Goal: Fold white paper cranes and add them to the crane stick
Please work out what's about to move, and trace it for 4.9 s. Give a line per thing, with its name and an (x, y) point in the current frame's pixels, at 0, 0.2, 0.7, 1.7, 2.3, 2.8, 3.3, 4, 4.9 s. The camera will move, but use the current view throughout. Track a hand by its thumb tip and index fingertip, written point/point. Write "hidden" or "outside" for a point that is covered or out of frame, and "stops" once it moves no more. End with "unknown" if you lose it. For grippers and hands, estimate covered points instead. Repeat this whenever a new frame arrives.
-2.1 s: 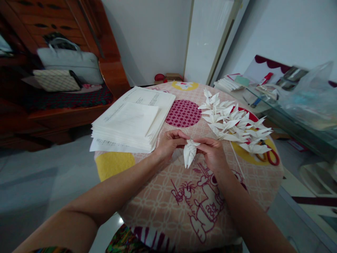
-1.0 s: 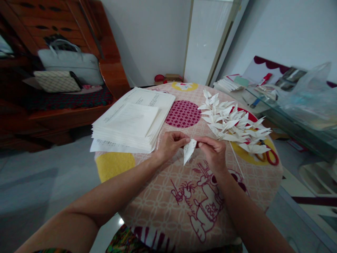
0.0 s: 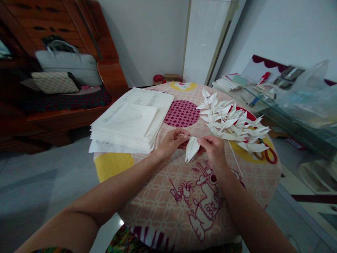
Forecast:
white paper crane: (192, 148) (192, 147) (190, 147) (188, 147) (187, 146) (188, 147) (190, 138) (194, 140) (202, 137)
left hand: (191, 136)/(189, 136) (192, 138)/(187, 140) (193, 142)/(188, 145) (190, 142)/(185, 145) (190, 140)/(185, 144) (194, 138)/(192, 140) (191, 131)/(188, 133) (193, 128)/(194, 130) (196, 133)/(194, 134)
right hand: (198, 139)/(198, 143) (198, 138)/(198, 142) (196, 138)/(196, 144) (191, 142)/(193, 148) (190, 145)/(191, 150) (191, 144)/(193, 149) (192, 135)/(194, 140) (196, 135)/(197, 141) (201, 136)/(201, 142)

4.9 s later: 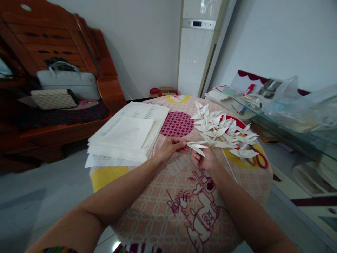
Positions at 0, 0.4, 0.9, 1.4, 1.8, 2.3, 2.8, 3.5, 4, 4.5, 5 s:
white paper crane: (196, 146) (196, 142) (191, 137) (189, 137) (188, 138) (190, 139) (190, 140) (188, 140) (188, 141) (188, 145) (187, 142)
left hand: (190, 143)/(189, 144) (190, 141)/(188, 146) (188, 143)/(187, 146) (189, 147)/(187, 148) (191, 147)/(186, 149) (190, 146)/(184, 150) (188, 146)/(186, 148) (189, 145)/(187, 150) (189, 143)/(182, 153) (189, 146)/(186, 151) (187, 143)/(186, 149)
right hand: (195, 145)/(196, 151) (194, 144)/(195, 152) (190, 144)/(191, 148) (190, 145)/(191, 145) (190, 147)/(191, 147) (192, 146)/(192, 146) (195, 146)/(195, 148) (189, 149)/(193, 152) (187, 151)/(193, 154) (189, 146)/(192, 152) (189, 149)/(192, 148)

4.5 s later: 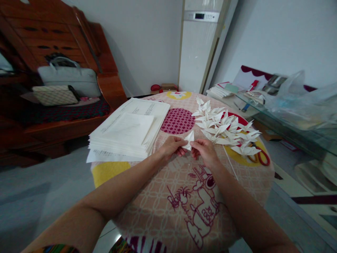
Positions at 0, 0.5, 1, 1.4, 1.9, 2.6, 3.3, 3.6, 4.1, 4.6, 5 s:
left hand: (190, 142)/(186, 148) (187, 140)/(186, 145) (190, 143)/(185, 152) (190, 145)/(187, 151) (191, 142)/(190, 148) (193, 146)/(194, 141) (193, 145)/(188, 144) (192, 143)/(185, 143) (191, 144)/(189, 145) (192, 145)/(188, 148) (194, 149)/(190, 150)
right hand: (190, 142)/(192, 148) (189, 146)/(193, 145) (190, 142)/(192, 149) (192, 141)/(193, 147) (191, 141)/(193, 146) (193, 142)/(192, 146) (195, 137)/(191, 145) (188, 144)/(188, 146) (187, 144)/(191, 149) (192, 143)/(193, 143) (192, 143)/(193, 141)

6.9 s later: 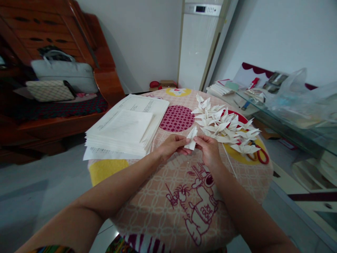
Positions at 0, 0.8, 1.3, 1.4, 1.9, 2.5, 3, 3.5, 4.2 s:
left hand: (194, 141)/(192, 147) (194, 144)/(190, 146) (193, 142)/(189, 142) (193, 142)/(189, 143) (193, 148)/(190, 149) (194, 149)/(189, 150) (194, 151)/(189, 151) (192, 152)/(187, 152) (189, 149)/(188, 148)
right hand: (194, 137)/(194, 139) (192, 140)/(192, 140) (197, 137)/(197, 133) (199, 137)/(198, 135) (195, 139)/(195, 136) (197, 139)/(198, 131) (197, 140)/(199, 135) (195, 141)/(196, 139) (199, 134)/(197, 141)

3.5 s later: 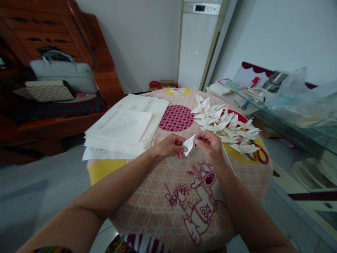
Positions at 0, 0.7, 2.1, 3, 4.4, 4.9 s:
left hand: (191, 152)/(187, 152) (189, 148)/(188, 147) (190, 150)/(187, 149) (189, 148)/(187, 150) (192, 149)/(189, 143) (191, 145)/(186, 144)
right hand: (195, 141)/(195, 139) (198, 134)/(196, 141) (198, 138)/(196, 139) (195, 140)/(194, 138) (194, 138)/(194, 144) (195, 136)/(194, 142)

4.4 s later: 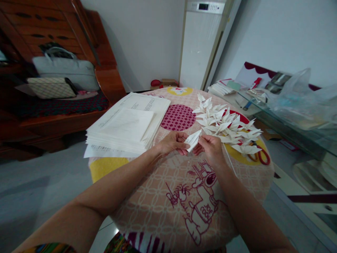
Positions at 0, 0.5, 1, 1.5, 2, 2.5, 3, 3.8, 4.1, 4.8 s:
left hand: (194, 149)/(190, 143) (192, 144)/(188, 144) (194, 147)/(189, 146) (191, 144)/(189, 136) (197, 144)/(189, 138) (191, 134)/(189, 139) (191, 135)/(187, 138) (190, 138)/(187, 141) (190, 139)/(188, 142) (189, 136)/(185, 138)
right hand: (196, 137)/(195, 144) (197, 136)/(196, 141) (198, 136)/(198, 141) (201, 135)/(199, 143) (197, 138)/(193, 141) (195, 139)/(192, 138) (193, 140)/(190, 139) (195, 141)/(192, 140) (195, 141)/(193, 141) (199, 141)/(198, 142)

